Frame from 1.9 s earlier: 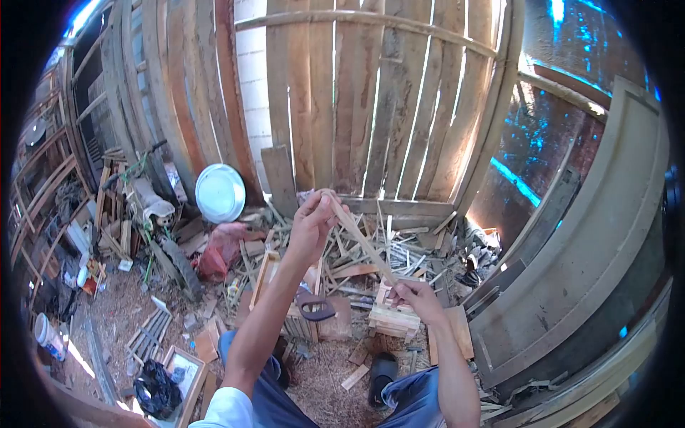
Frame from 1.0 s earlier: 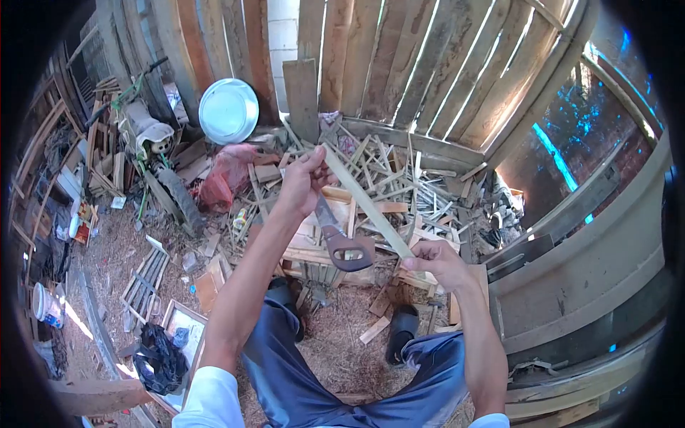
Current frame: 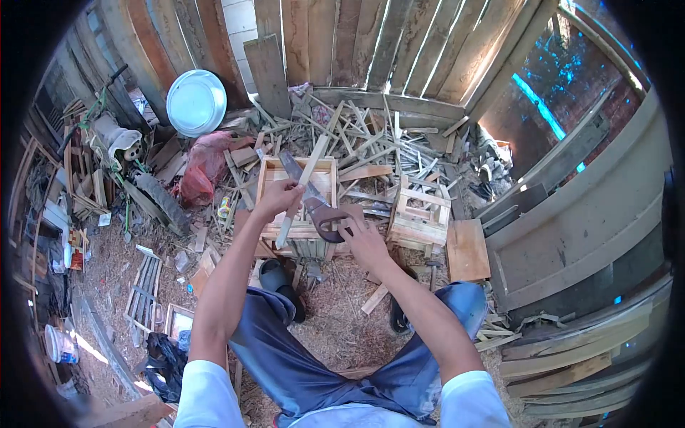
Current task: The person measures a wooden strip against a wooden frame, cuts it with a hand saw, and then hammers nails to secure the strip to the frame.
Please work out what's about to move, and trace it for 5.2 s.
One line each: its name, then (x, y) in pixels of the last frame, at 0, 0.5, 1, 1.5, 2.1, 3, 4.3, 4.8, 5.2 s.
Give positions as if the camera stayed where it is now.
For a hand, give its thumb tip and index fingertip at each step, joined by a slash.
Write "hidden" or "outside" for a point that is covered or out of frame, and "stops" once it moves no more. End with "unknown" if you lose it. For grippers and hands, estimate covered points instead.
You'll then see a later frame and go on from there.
thin pale wooden strip: (303, 186) (357, 190) (434, 205) (420, 208) (429, 220) stops
left hand: (303, 185)/(303, 187) (335, 201)/(339, 200) (436, 201)/(436, 201) (414, 199)/(411, 198) (395, 208)/(392, 208) (397, 207)/(393, 208) (390, 215)/(391, 211) (394, 215)/(391, 211) (396, 214)/(393, 211)
right hand: (353, 247)/(344, 224) (387, 179)/(395, 172) (449, 234)/(445, 227) (450, 227)/(447, 226) (462, 227)/(463, 226) (448, 222)/(446, 223) (446, 223)/(443, 227) (447, 223)/(445, 229) (456, 222)/(454, 229)

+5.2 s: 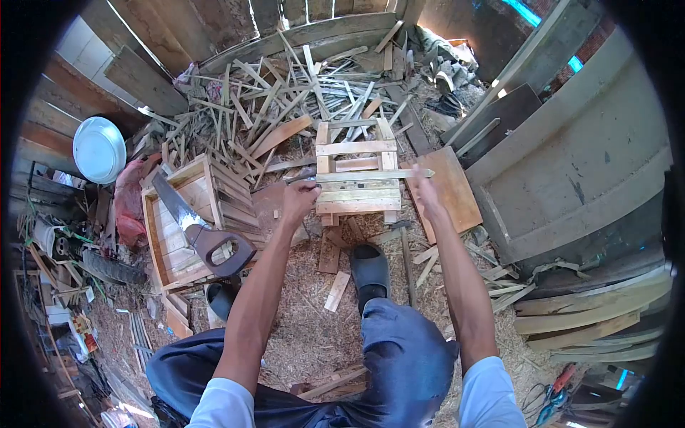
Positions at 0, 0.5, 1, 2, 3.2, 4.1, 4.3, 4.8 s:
thin pale wooden strip: (374, 175) (373, 174) (372, 175) (372, 174) (373, 175) (373, 176) (373, 176) (311, 184)
left hand: (318, 185)/(316, 181) (319, 187)/(313, 179) (318, 185)/(313, 177) (320, 185)/(316, 177) (319, 186)/(316, 178) (318, 187)/(315, 178) (319, 184)/(316, 177) (357, 197)/(344, 156)
right hand: (412, 168)/(412, 177) (411, 177)/(404, 161) (406, 179)/(399, 165) (406, 177)/(398, 167) (400, 177)/(397, 165) (400, 178)/(398, 168) (402, 177)/(400, 165) (392, 190)/(390, 164)

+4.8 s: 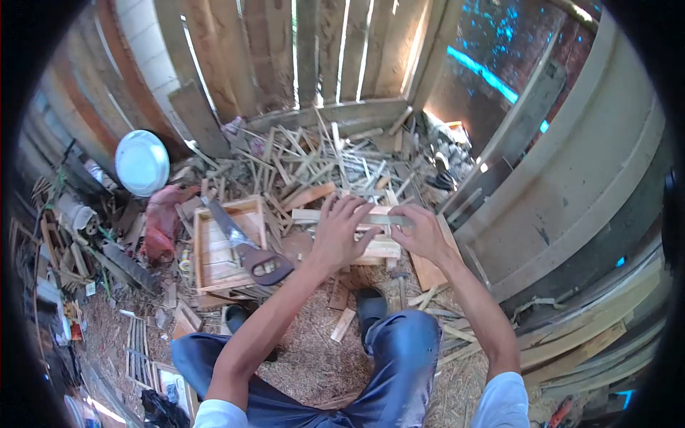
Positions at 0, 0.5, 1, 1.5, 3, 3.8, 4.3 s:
thin pale wooden strip: (351, 217) (236, 254) (216, 268) (211, 272) (244, 271) stops
hand saw with brown handle: (243, 244) (243, 244) (243, 244) (243, 240) (273, 287) (276, 294) (273, 288)
left hand: (377, 225)/(372, 202) (279, 256)/(268, 236) (237, 264)/(225, 256) (225, 262)/(219, 262) (254, 265)/(247, 262) stops
right hand: (394, 226)/(394, 212) (287, 256)/(287, 235) (273, 269)/(276, 246) (257, 279)/(261, 263) (291, 318)/(304, 327) stops

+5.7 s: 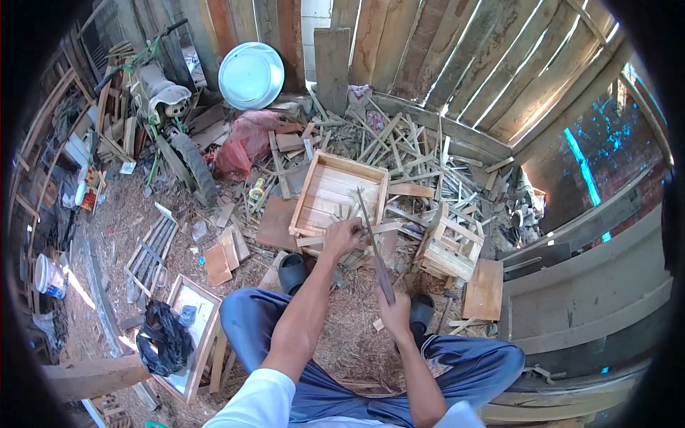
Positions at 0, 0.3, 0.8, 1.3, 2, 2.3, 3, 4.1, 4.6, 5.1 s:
hand saw with brown handle: (375, 251) (373, 236) (377, 252) (378, 267) (373, 236) (375, 250) (378, 261) (377, 252) (382, 277) (376, 250)
left hand: (365, 229)/(358, 227) (364, 231)/(359, 229) (366, 228)/(358, 226) (365, 227)/(358, 225) (365, 230)/(358, 229) (362, 228)/(359, 225) (352, 208)/(339, 194) (349, 214)/(338, 190) stops
right hand: (379, 288)/(384, 300) (376, 278)/(380, 285) (380, 287)/(381, 297) (383, 304)/(386, 313) (376, 281)/(379, 293) (376, 284)/(378, 296) (380, 303)/(384, 315) (380, 291)/(385, 303) (383, 307)/(386, 319) (378, 285)/(383, 297)

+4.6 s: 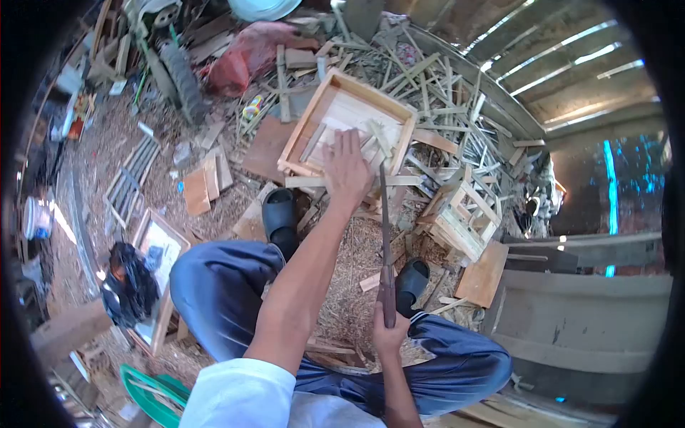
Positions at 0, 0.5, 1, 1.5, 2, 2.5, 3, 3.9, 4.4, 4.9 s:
hand saw with brown handle: (385, 244) (385, 209) (383, 186) (386, 232) (384, 217) (383, 177) (384, 207) (386, 238) (384, 240) (386, 209)
right hand: (379, 282)/(380, 295) (379, 255)/(381, 269) (381, 241)/(382, 258) (382, 281)/(384, 296) (377, 269)/(379, 286) (377, 231)/(380, 251) (379, 256)/(380, 274) (382, 281)/(383, 296) (378, 286)/(378, 297) (382, 259)/(383, 272)

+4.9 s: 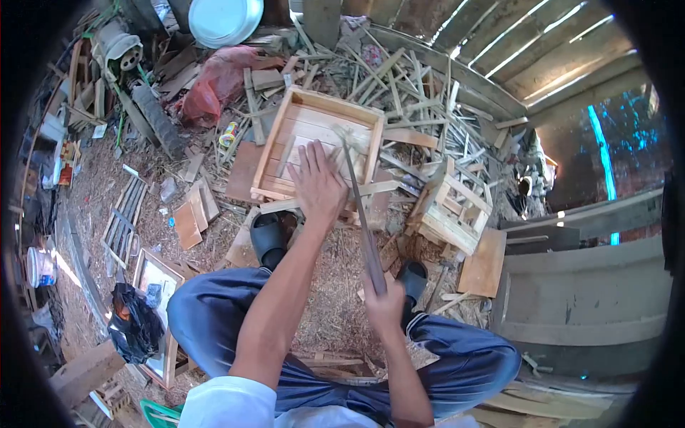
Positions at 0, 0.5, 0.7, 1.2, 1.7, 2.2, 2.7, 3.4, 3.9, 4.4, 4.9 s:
hand saw with brown handle: (362, 219) (356, 196) (370, 254) (368, 251) (369, 256) (371, 251) (366, 205) (396, 239) (395, 235) (384, 233) (380, 234)
left hand: (333, 169)/(314, 138) (331, 168)/(312, 140) (329, 161)/(308, 134) (333, 164)/(315, 133) (332, 167)/(309, 138) (331, 171)/(312, 141) (334, 168)/(322, 144) (345, 202)/(347, 189) (350, 194)/(354, 186) stops
right hand: (365, 271)/(369, 283) (357, 249)/(361, 266) (371, 303)/(376, 318) (366, 307)/(368, 319) (370, 302)/(372, 310) (369, 309)/(373, 324) (373, 245)/(376, 262) (399, 289)/(402, 304) (395, 285)/(397, 297) (387, 284)/(392, 298) (384, 283)/(386, 294)

